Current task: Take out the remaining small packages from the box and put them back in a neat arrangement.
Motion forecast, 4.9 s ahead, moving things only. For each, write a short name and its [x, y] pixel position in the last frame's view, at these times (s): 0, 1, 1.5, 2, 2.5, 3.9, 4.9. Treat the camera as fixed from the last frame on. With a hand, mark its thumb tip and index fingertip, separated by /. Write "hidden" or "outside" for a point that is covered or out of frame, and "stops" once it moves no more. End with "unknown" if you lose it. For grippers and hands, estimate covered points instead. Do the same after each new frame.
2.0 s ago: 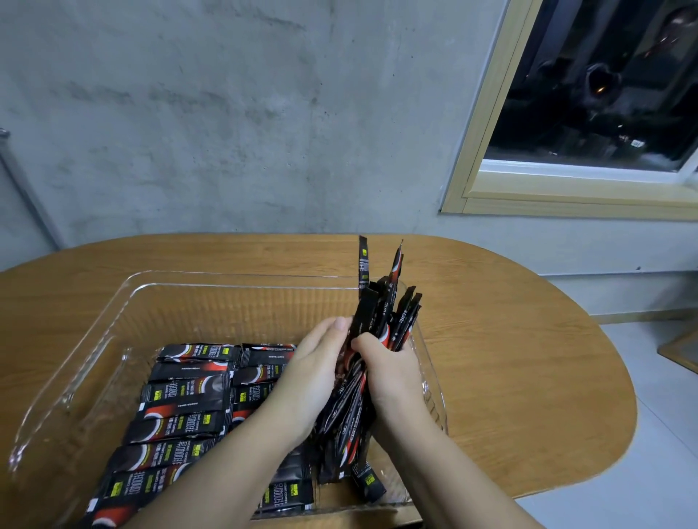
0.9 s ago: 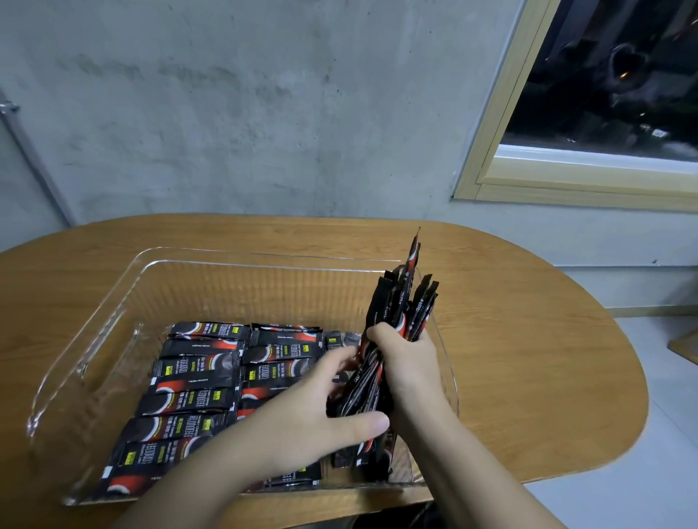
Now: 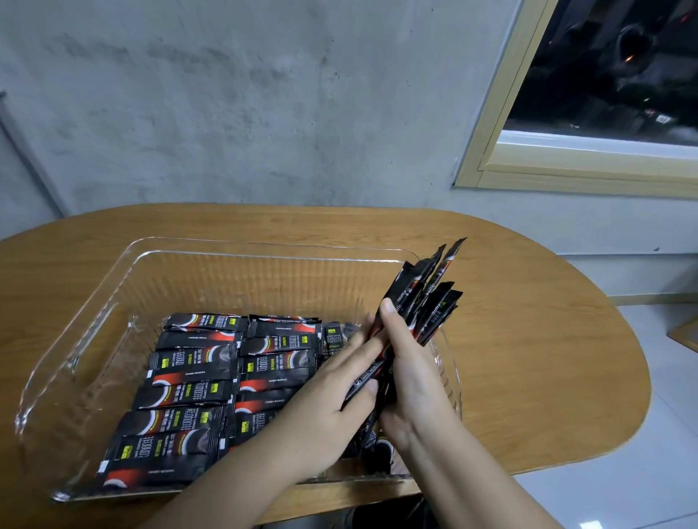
bundle of black coffee stick packets: [398, 344] [387, 347] [389, 340] [398, 342] [389, 348] [391, 352] [558, 351]
right hand: [377, 302]/[364, 306] [358, 315]/[367, 331] [365, 317]/[373, 312] [366, 327]/[374, 321] [350, 334]/[364, 324] [367, 338]/[377, 317] [519, 330]/[508, 325]

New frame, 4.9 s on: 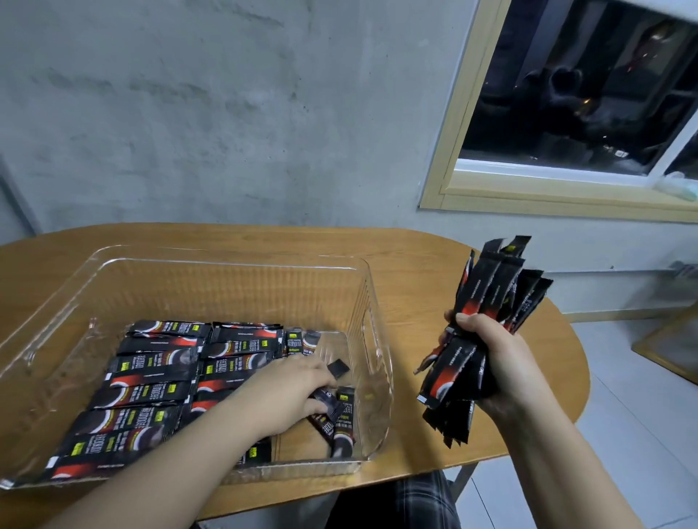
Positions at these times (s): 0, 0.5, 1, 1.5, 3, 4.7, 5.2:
bundle of black coffee stick packets: [480, 338] [417, 348] [374, 314] [376, 312] [378, 319] hidden [379, 320]
clear plastic bin: [199, 365] [204, 364] [198, 343] [196, 350] stops
black coffee stick packet: [324, 426] [324, 426] [324, 426] [324, 426] [324, 426] hidden [301, 426]
black coffee stick packet: [325, 400] [325, 400] [325, 400] [325, 400] [303, 410] hidden hidden
black coffee stick packet: [344, 423] [344, 423] [344, 423] [344, 423] [344, 423] hidden [322, 395]
left hand: [334, 400]/[342, 374] [305, 370]/[307, 342] [294, 347]/[297, 326] [234, 334]/[244, 319] [310, 408]/[324, 380] unknown
right hand: [447, 321]/[440, 318] [403, 342]/[382, 341] [367, 302]/[349, 307] stops

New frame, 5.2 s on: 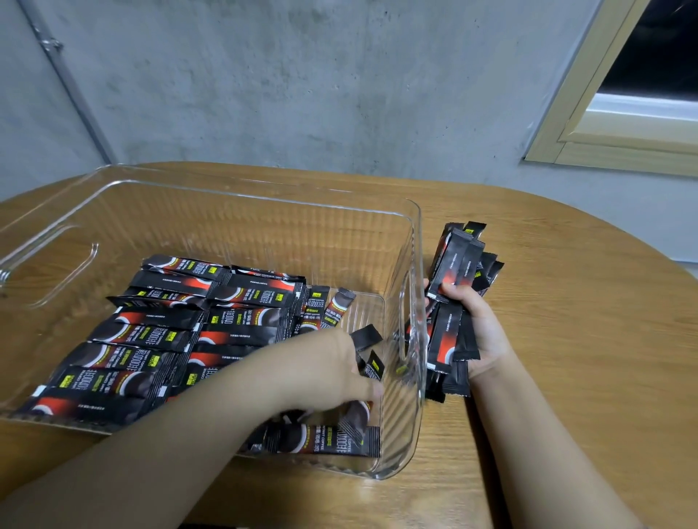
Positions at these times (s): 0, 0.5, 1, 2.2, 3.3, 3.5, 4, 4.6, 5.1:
black coffee stick packet: hidden [316, 400] [328, 414] stops
black coffee stick packet: [363, 395] [341, 372] [339, 359] [333, 394] stops
black coffee stick packet: [337, 308] [337, 308] [337, 308] [337, 308] [337, 308] [349, 305] [366, 314] [346, 345] [346, 345]
black coffee stick packet: [313, 309] [313, 309] [313, 309] [313, 309] [313, 309] [313, 309] [340, 297] [365, 304] [369, 301]
left hand: [386, 387]/[342, 410] [350, 361]/[344, 362] [352, 348]/[356, 355] [307, 379]/[310, 374] [352, 336]/[329, 320] [353, 341]/[335, 325] [346, 352]/[375, 335] [339, 315]/[357, 288] [341, 299]/[382, 283]

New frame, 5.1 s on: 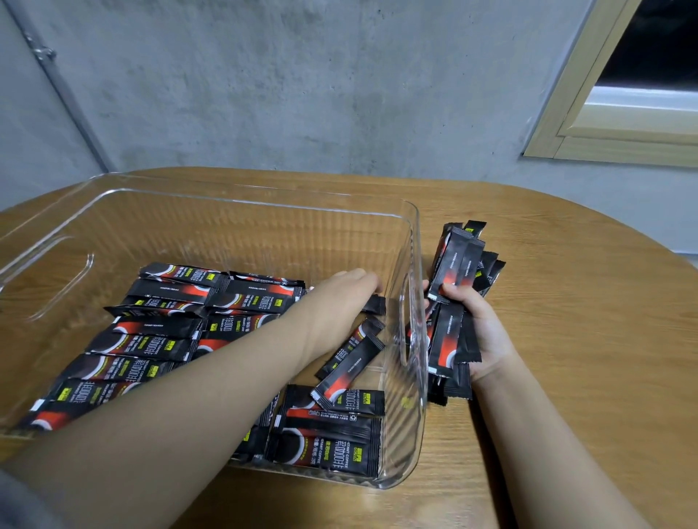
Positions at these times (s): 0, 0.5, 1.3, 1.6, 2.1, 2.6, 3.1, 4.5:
black coffee stick packet: [348, 371] [348, 371] [350, 344] [357, 336] [348, 330] [355, 337] [352, 331] [364, 343]
black coffee stick packet: [349, 348] [349, 348] [349, 348] [349, 348] [349, 348] [349, 348] [349, 348] [337, 377]
left hand: [341, 303]/[382, 285] [367, 318]/[347, 320] [356, 343]/[366, 328] [371, 319]/[376, 319] [346, 336]/[354, 312] [351, 336]/[372, 314] [351, 326]/[357, 299] [356, 362]/[364, 351]

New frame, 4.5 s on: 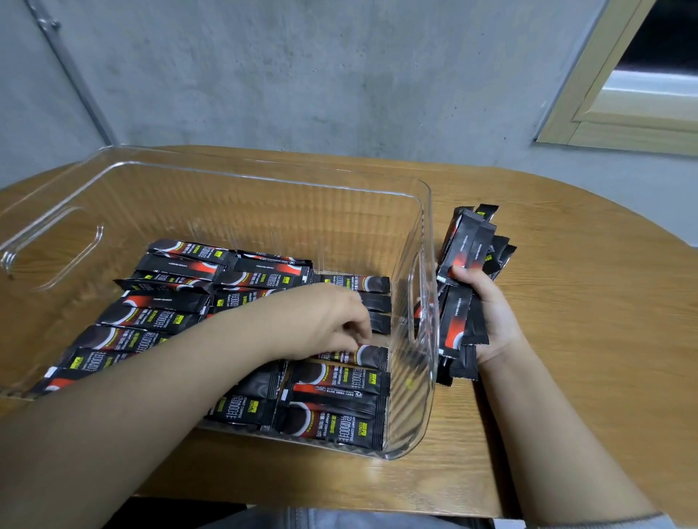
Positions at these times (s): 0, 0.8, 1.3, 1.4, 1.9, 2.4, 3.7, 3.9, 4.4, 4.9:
black coffee stick packet: [371, 323] [360, 334] [357, 339] [353, 341] [344, 339] stops
black coffee stick packet: [354, 282] [354, 282] [354, 282] [354, 282] [354, 282] [368, 286] [351, 304] stops
black coffee stick packet: [371, 302] [371, 302] [371, 302] [371, 302] [359, 321] [348, 321] stops
left hand: [362, 341]/[371, 331] [368, 338]/[373, 312] [370, 336]/[380, 316] [373, 326]/[382, 310] [355, 314]/[364, 301] [361, 293]/[368, 280] [306, 268]/[312, 266] [267, 294]/[272, 285] [188, 286]/[200, 283] [194, 269]/[206, 271]

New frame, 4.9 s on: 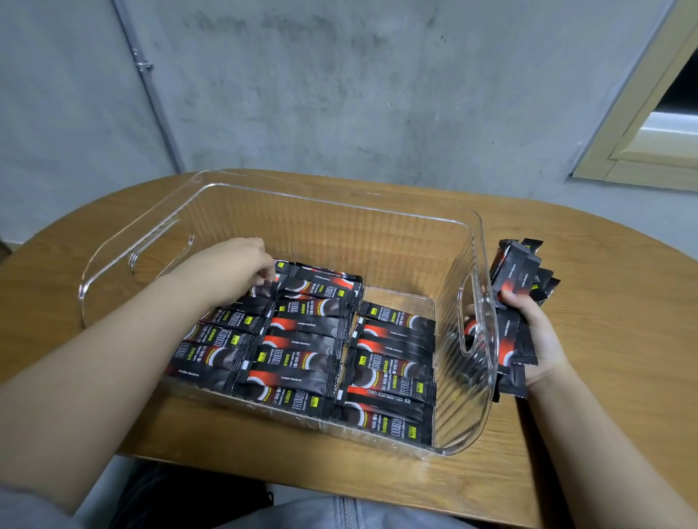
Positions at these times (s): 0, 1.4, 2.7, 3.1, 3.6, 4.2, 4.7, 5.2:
bundle of black coffee stick packets: [515, 314] [514, 315] [605, 351] [576, 357] [566, 355] [564, 362] [632, 390] [663, 420]
black coffee stick packet: hidden hidden [551, 212] [399, 260] [405, 303] [416, 305] [397, 296] [376, 286]
black coffee stick packet: hidden hidden [533, 300] [487, 336] [487, 336] [487, 336] [487, 336] [484, 365]
left hand: [259, 277]/[268, 280] [334, 300]/[335, 297] [509, 179]/[529, 169] [369, 240]/[376, 237] [402, 290]/[405, 273] [422, 299]/[429, 294] [553, 309]/[560, 317] [487, 317]/[502, 310]
right hand: [511, 298]/[474, 297] [508, 295]/[475, 292] [572, 337]/[531, 336] [557, 347]/[516, 345] [548, 348]/[509, 346] [546, 355]/[506, 351] [622, 384]/[563, 369] [659, 421]/[577, 389]

